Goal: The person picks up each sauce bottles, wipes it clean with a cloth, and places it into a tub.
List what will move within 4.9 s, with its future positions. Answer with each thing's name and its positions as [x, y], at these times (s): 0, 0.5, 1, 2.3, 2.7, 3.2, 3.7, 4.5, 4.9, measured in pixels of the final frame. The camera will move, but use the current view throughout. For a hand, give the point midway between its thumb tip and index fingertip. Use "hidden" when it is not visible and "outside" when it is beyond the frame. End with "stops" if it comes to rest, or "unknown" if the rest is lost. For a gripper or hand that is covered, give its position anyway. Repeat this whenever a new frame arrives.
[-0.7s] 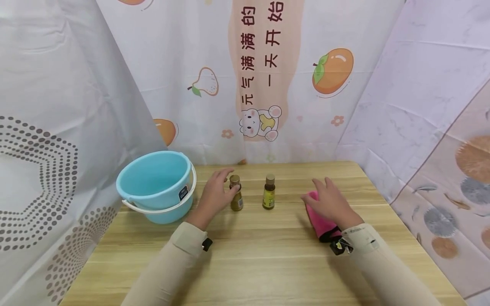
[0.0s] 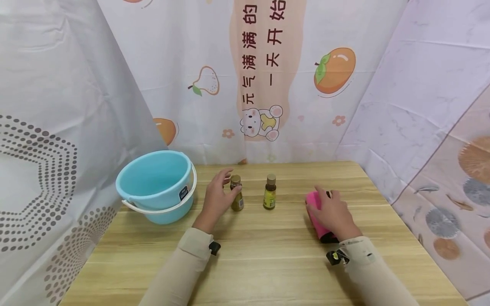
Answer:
small brown sauce bottle with gold cap: [237, 195] [238, 195] [239, 198] [251, 215] stops
pink cloth: [319, 218] [319, 213] [317, 212] [310, 216] [306, 214] [312, 207] [309, 203] [295, 207] [282, 206]
left hand: [235, 178] [237, 181] [239, 185] [250, 198] stops
right hand: [312, 196] [312, 205] [314, 206] [306, 202] [305, 198] [306, 202] [310, 200] [289, 204] [279, 199]

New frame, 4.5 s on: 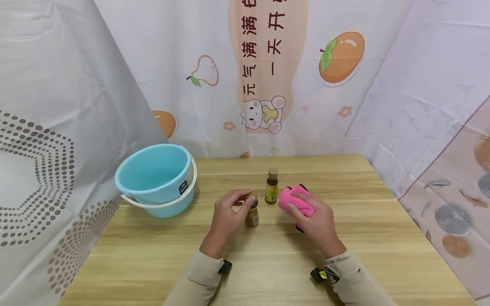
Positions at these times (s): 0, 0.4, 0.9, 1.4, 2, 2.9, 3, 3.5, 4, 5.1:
pink cloth: [296, 204] [282, 203] [273, 204] [269, 208] [269, 210] [268, 217] [269, 217] [269, 219] [270, 216] [271, 212]
right hand: [290, 200] [279, 195] [268, 197] [261, 204] [261, 208] [260, 213] [260, 214] [260, 216] [262, 211] [263, 208]

